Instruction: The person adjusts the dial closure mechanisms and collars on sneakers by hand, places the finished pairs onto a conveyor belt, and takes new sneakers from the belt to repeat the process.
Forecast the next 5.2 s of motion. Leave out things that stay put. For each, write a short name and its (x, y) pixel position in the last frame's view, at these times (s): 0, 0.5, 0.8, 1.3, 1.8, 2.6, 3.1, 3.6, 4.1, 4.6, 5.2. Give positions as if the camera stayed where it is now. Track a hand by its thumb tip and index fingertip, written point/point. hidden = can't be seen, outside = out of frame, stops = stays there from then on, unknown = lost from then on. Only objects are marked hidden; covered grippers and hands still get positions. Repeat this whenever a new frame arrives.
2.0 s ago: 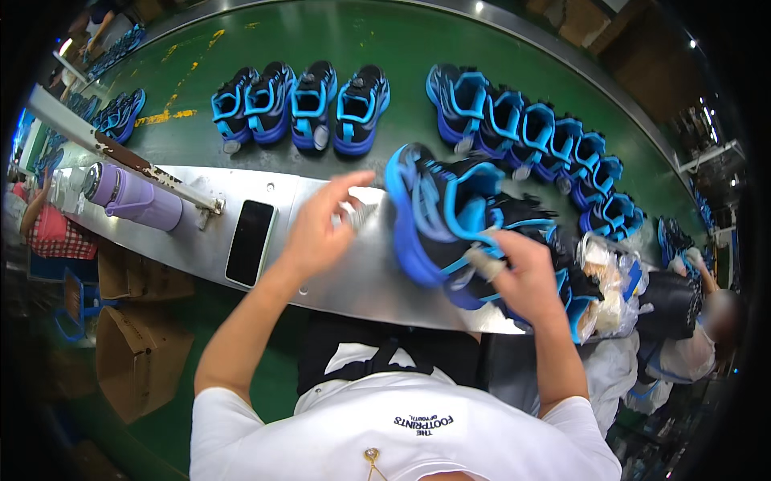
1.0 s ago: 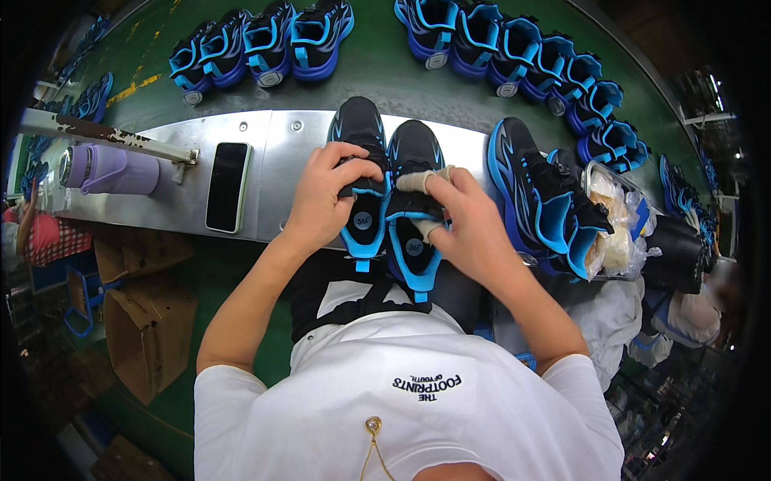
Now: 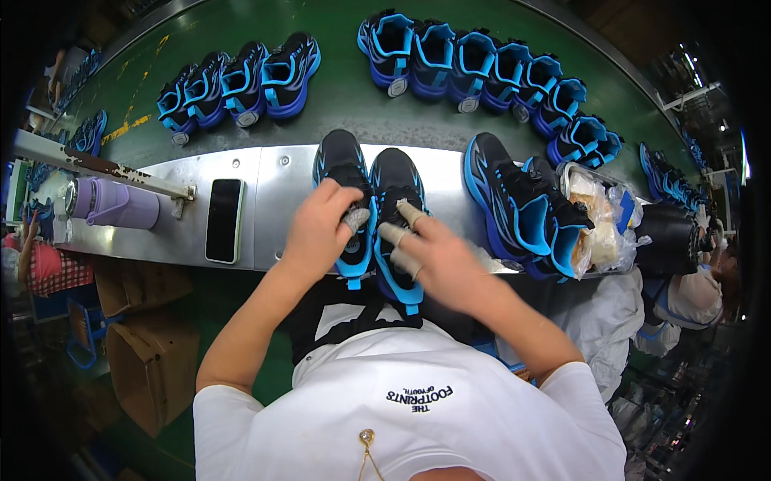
left hand: (352, 220)/(358, 201) (346, 207)/(357, 182) (341, 217)/(362, 190) (388, 275)/(399, 260) (407, 262)/(417, 257) (409, 258)/(420, 252) (411, 258)/(421, 252) (412, 256)/(419, 254) (413, 257)/(421, 251) (354, 210)/(348, 174) (347, 209)/(350, 174)
right hand: (399, 260)/(389, 230) (415, 253)/(400, 229) (411, 254)/(397, 224) (415, 238)/(405, 209) (412, 241)/(395, 216) (414, 244)/(397, 216) (408, 242)/(397, 218) (407, 240)/(400, 216) (406, 241)/(406, 215) (407, 198)/(398, 177) (334, 151)/(334, 121)

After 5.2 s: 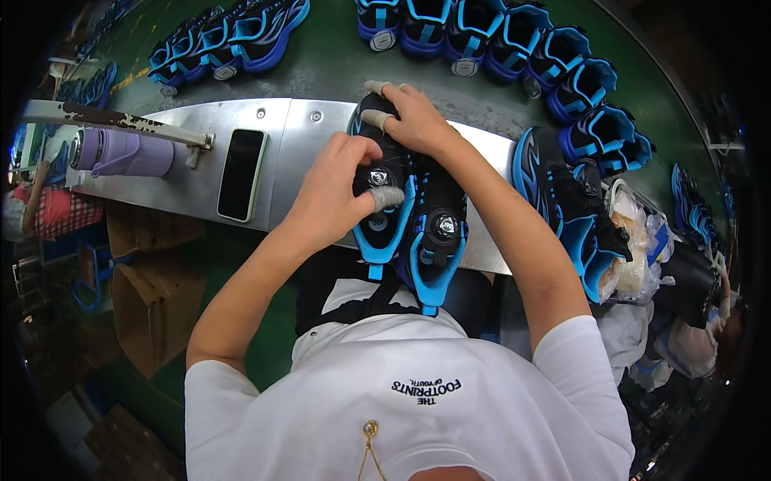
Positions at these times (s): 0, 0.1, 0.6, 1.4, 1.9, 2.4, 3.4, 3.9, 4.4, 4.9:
black and blue dial sneaker: (381, 183) (381, 182) (383, 185) (383, 186) (383, 185) (386, 185) (388, 179) (390, 162) (357, 144) (442, 25)
black and blue dial sneaker: (437, 222) (437, 222) (437, 222) (437, 222) (437, 222) (437, 222) (437, 222) (451, 207) (424, 186) (505, 49)
black and blue dial sneaker: (472, 34) (472, 34) (472, 34) (472, 34) (472, 34) (472, 34) (472, 34) (472, 34) (442, 33) (560, 74)
black and blue dial sneaker: (516, 42) (516, 42) (516, 42) (516, 42) (516, 42) (516, 42) (516, 42) (516, 42) (489, 38) (596, 94)
left hand: (373, 186)/(382, 148) (390, 208)/(396, 166) (386, 197)/(396, 155) (386, 196)/(387, 157) (388, 193)/(374, 168) (401, 196)/(394, 177) (400, 276)/(404, 236) (413, 273)/(427, 247) (381, 251)/(398, 225) (431, 31)/(445, 12)
right hand: (367, 117)/(371, 84) (368, 115)/(369, 84) (370, 114)/(372, 84) (368, 116)/(369, 89) (370, 115)/(370, 87) (375, 114)/(373, 87) (510, 169)/(508, 132) (472, 78)/(484, 44) (431, 76)/(452, 63) (598, 107)/(603, 94)

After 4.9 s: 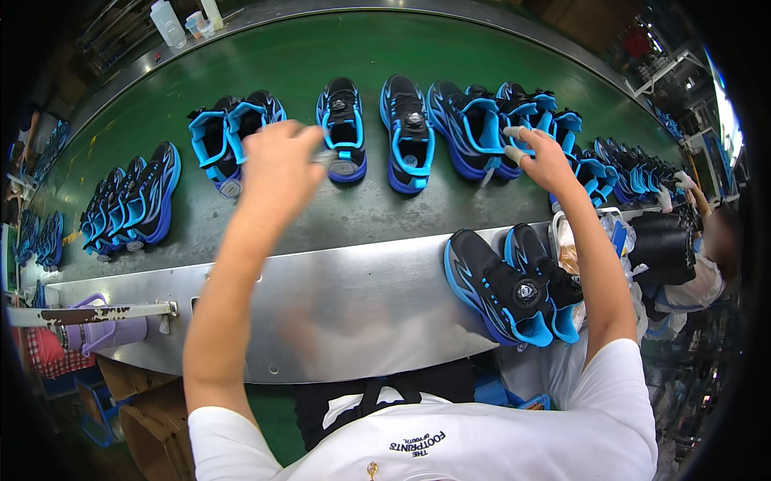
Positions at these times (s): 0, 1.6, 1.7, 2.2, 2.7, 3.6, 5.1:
black and blue dial sneaker: (214, 147) (316, 347) (316, 347) (320, 347) (321, 346) (320, 342) (315, 323)
black and blue dial sneaker: (257, 120) (385, 299) (384, 301) (388, 309) (385, 319) (384, 317) (378, 320)
left hand: (313, 162)/(319, 135) (326, 337)/(336, 327) (329, 337)/(337, 322) (321, 341)/(332, 317) (331, 349)/(341, 325) (318, 341)/(324, 315) (388, 353)/(397, 335)
right hand: (508, 151)/(510, 132) (401, 321)/(370, 298) (402, 317)/(372, 295) (398, 324)/(379, 308) (395, 366)/(377, 347) (386, 340)/(371, 321) (383, 342)/(355, 320)

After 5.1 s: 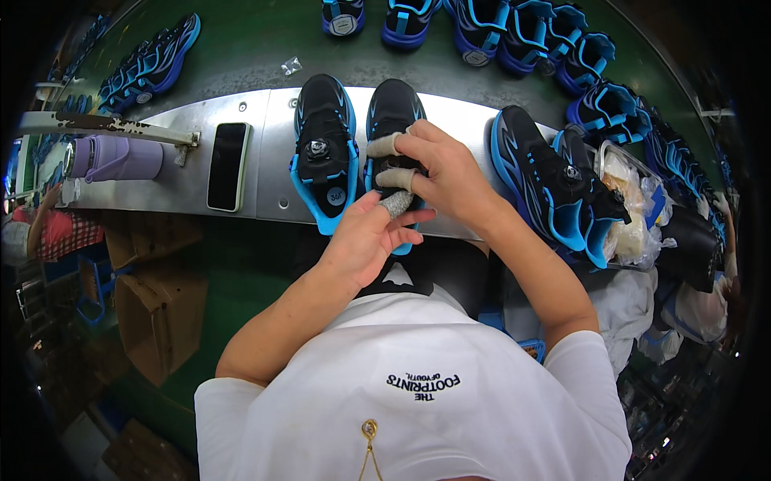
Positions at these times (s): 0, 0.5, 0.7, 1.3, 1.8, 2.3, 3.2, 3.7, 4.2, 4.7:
black and blue dial sneaker: (324, 152) (324, 152) (324, 152) (324, 152) (324, 152) (324, 152) (346, 154) (341, 151) (342, 153) (331, 151)
black and blue dial sneaker: (395, 159) (397, 159) (397, 159) (400, 157) (403, 157) (405, 156) (405, 172) stops
left hand: (397, 199)/(411, 186) (404, 195)/(415, 189) (406, 196)/(418, 190) (404, 197)/(415, 191) (406, 199)/(415, 191) (413, 203)/(420, 200) (347, 166)/(349, 130) (350, 169)/(354, 128) (358, 171)/(344, 129) (313, 171)/(305, 146)
right hand: (394, 180)/(369, 141) (395, 189)/(370, 150) (396, 178)/(376, 143) (400, 185)/(368, 149) (391, 197)/(372, 166) (399, 185)/(390, 148) (371, 107)/(359, 97) (375, 108)/(363, 101) (372, 115)/(361, 109) (355, 158)/(327, 122)

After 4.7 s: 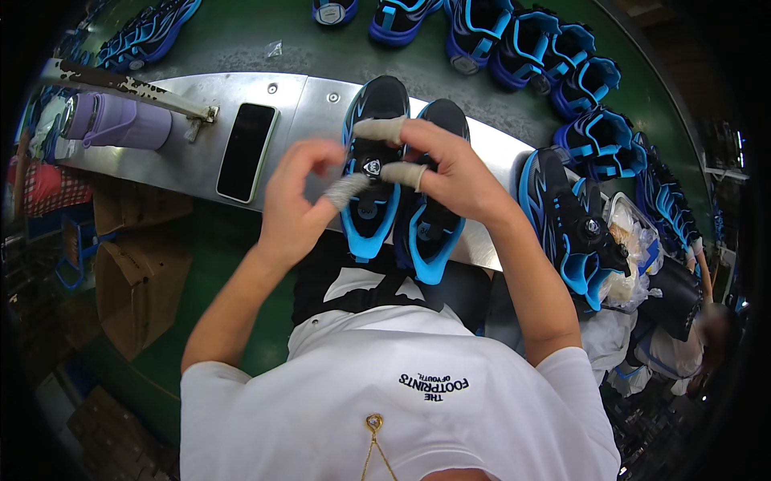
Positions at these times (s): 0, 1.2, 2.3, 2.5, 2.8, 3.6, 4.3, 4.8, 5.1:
black and blue dial sneaker: (404, 19) outside (426, 9) stops
black and blue dial sneaker: (373, 167) outside (229, 10) stops
black and blue dial sneaker: (434, 198) outside outside stops
black and blue dial sneaker: (477, 32) (477, 32) (477, 32) (393, 157) (395, 157) (406, 163) (414, 164) (419, 167) (426, 168)
black and blue dial sneaker: (524, 49) (524, 49) (524, 49) (446, 172) (449, 173) (457, 180) (461, 179) (466, 183) (472, 185)
left hand: (343, 180)/(339, 152) (255, 18)/(248, 1) (393, 231)/(392, 208) (403, 164)/(420, 127) (404, 169)/(426, 139) (415, 188)/(431, 174) (418, 189)/(443, 165) (406, 187)/(435, 158) (472, 251)/(482, 237)
right hand: (391, 176)/(369, 132) (382, 25)/(399, 2) (477, 270)/(479, 234) (485, 188)/(479, 148) (479, 179)/(475, 148) (472, 212)/(466, 190) (480, 210)/(476, 187) (484, 210)/(480, 174) (491, 217)/(481, 175)

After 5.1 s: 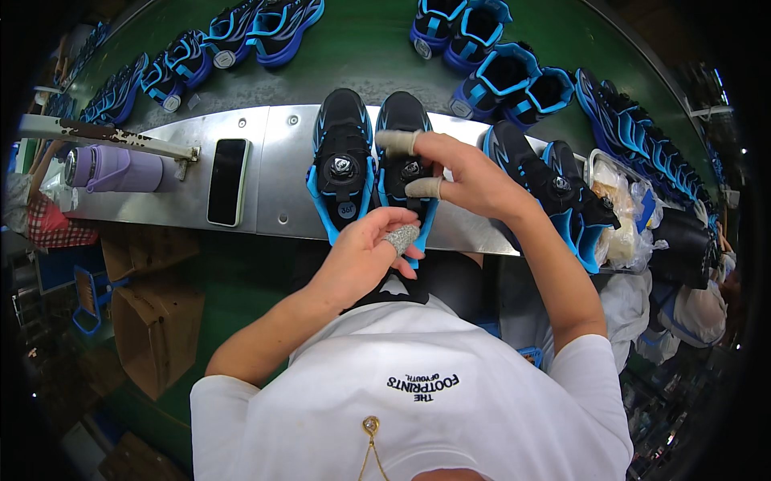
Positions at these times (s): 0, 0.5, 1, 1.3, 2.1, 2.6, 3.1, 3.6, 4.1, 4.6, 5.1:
left hand: (403, 233)/(417, 217) (421, 206)/(431, 199) (423, 209)/(434, 203) (423, 207)/(434, 202) (417, 203)/(429, 199) (416, 202)/(427, 199) (370, 180)/(361, 149) (345, 183)/(359, 149) (341, 179)/(351, 142) (346, 177)/(348, 139) (350, 179)/(355, 145)
right hand: (413, 192)/(386, 152) (421, 184)/(399, 147) (416, 197)/(400, 157) (415, 193)/(402, 160) (414, 187)/(402, 157) (413, 186)/(395, 154) (403, 143)/(402, 109) (336, 122)/(331, 95) stops

